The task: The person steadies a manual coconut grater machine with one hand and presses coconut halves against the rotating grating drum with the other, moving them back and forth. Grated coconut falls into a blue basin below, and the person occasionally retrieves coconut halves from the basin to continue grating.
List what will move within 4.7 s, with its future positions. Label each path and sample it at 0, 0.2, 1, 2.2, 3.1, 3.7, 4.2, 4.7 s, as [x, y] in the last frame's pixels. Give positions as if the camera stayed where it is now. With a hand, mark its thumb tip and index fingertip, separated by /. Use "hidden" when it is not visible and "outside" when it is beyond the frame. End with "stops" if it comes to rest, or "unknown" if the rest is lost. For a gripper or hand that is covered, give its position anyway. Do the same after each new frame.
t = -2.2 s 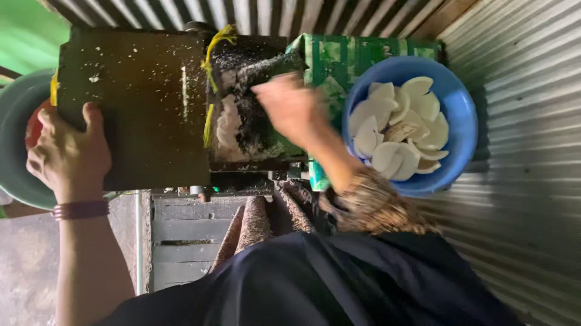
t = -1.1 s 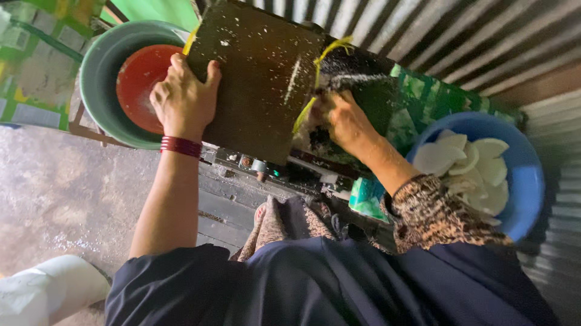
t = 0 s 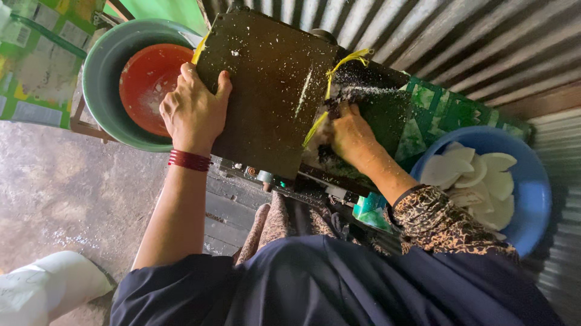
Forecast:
large curved coconut piece: [442, 169] [442, 169] [442, 169] [442, 169] [442, 169] [474, 177] [336, 110] [334, 126]
left hand: [225, 75]/[193, 76] [225, 75]/[192, 75] [225, 76]/[194, 76] [224, 79]/[193, 79] [210, 87]/[179, 80] [214, 82]/[180, 81] [220, 77]/[189, 76] [221, 78]/[189, 77]
right hand: [330, 136]/[327, 121] [330, 139]/[326, 118] [332, 136]/[333, 129] [333, 142]/[332, 141] [414, 127]/[411, 124] [469, 187]/[475, 174] [350, 113]/[341, 97] [342, 133]/[335, 110]

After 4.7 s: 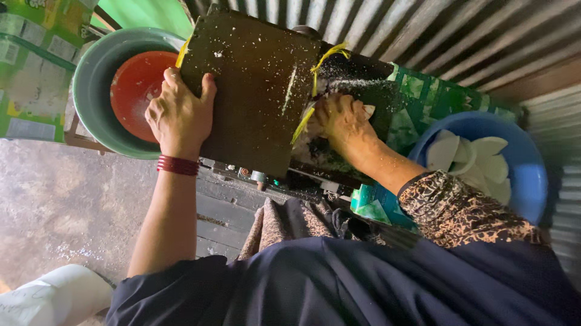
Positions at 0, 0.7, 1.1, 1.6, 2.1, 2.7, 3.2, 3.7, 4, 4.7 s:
large curved coconut piece: [325, 118] [325, 118] [321, 123] [318, 126] [322, 142] [330, 134] [313, 140] [319, 119] [315, 122] [314, 122]
right hand: [334, 125]/[324, 102] [339, 132]/[339, 113] [325, 135]/[322, 106] [319, 132]/[325, 112] [344, 156]/[323, 132] [349, 150]/[341, 126] [337, 149]/[324, 129] [332, 133]/[328, 108] [331, 134]/[321, 109] [332, 131]/[326, 116]

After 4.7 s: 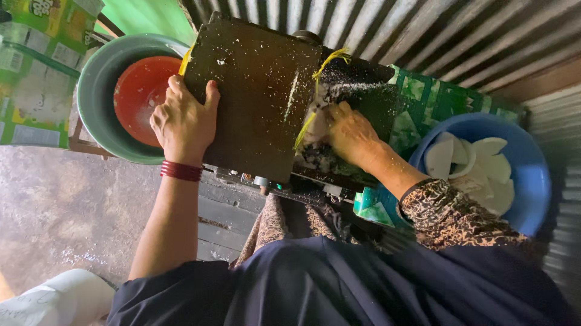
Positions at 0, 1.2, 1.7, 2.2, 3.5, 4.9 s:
left hand: [212, 85]/[181, 87] [212, 84]/[180, 86] [213, 84]/[182, 85] [213, 84]/[183, 88] [202, 91]/[166, 88] [209, 80]/[180, 84]
right hand: [333, 135]/[328, 120] [337, 132]/[338, 132] [333, 137]/[328, 133] [320, 138]/[319, 133] [314, 140]/[309, 137] [345, 123]/[344, 104]

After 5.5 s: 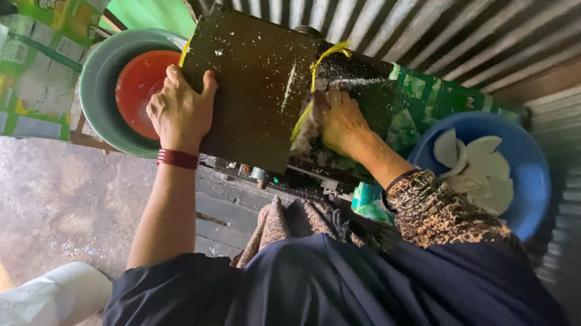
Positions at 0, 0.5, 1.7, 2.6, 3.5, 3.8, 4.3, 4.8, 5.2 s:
white coconut piece: [317, 111] [315, 130] [312, 134] [313, 132] [306, 136] [310, 134] [309, 138] hidden hidden
left hand: [209, 75]/[180, 80] [208, 74]/[177, 74] [209, 77]/[179, 77] [210, 76]/[179, 77] [210, 76]/[180, 78] [209, 77]/[179, 78] [210, 77]/[179, 76] [209, 78]/[177, 82] [199, 80]/[164, 80]
right hand: [327, 118]/[327, 95] [332, 139]/[322, 112] [329, 144]/[330, 139] [330, 137]/[331, 133] [318, 143]/[321, 142] [329, 141]/[327, 137] [324, 140]/[321, 137] [315, 142]/[317, 142] [340, 117]/[341, 108]

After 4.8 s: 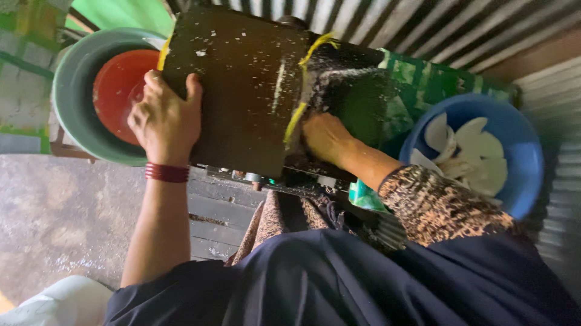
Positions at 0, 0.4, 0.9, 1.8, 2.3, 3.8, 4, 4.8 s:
white coconut piece: [437, 132] [437, 132] [445, 127] [316, 88] [307, 100] [307, 103] [306, 101] [302, 108]
left hand: [192, 78]/[159, 85] [182, 80]/[144, 83] [180, 79]/[143, 82] [192, 71]/[159, 77] [192, 72]/[159, 79] [193, 71]/[159, 75] [192, 71]/[157, 72] [191, 72]/[155, 78]
right hand: [309, 135]/[310, 135] [333, 109]/[334, 100] [439, 136]/[446, 126] [332, 96]/[313, 70] [315, 107]/[311, 88] [322, 110]/[323, 109] [320, 105]/[319, 104] [300, 108]/[309, 103]

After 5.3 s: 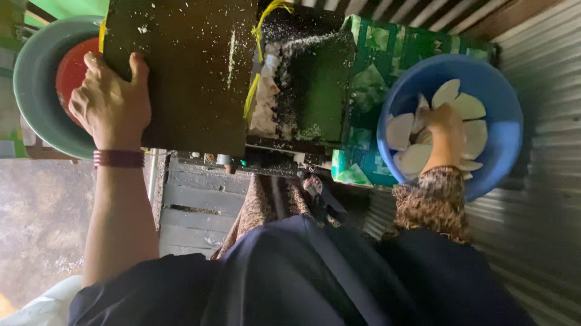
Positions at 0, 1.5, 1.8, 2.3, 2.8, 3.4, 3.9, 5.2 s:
rounded coconut piece: [422, 125] [285, 64] [283, 88] [285, 83] [278, 80] [281, 82] [276, 86] [273, 90]
left hand: [135, 58]/[87, 55] [141, 48]/[107, 57] stops
right hand: [411, 110]/[426, 114] [315, 79]/[309, 66] [311, 91]/[301, 79] [316, 89]/[292, 63] [292, 88]/[285, 72] [297, 89]/[289, 72] [281, 91]/[280, 71] [279, 96]/[289, 88]

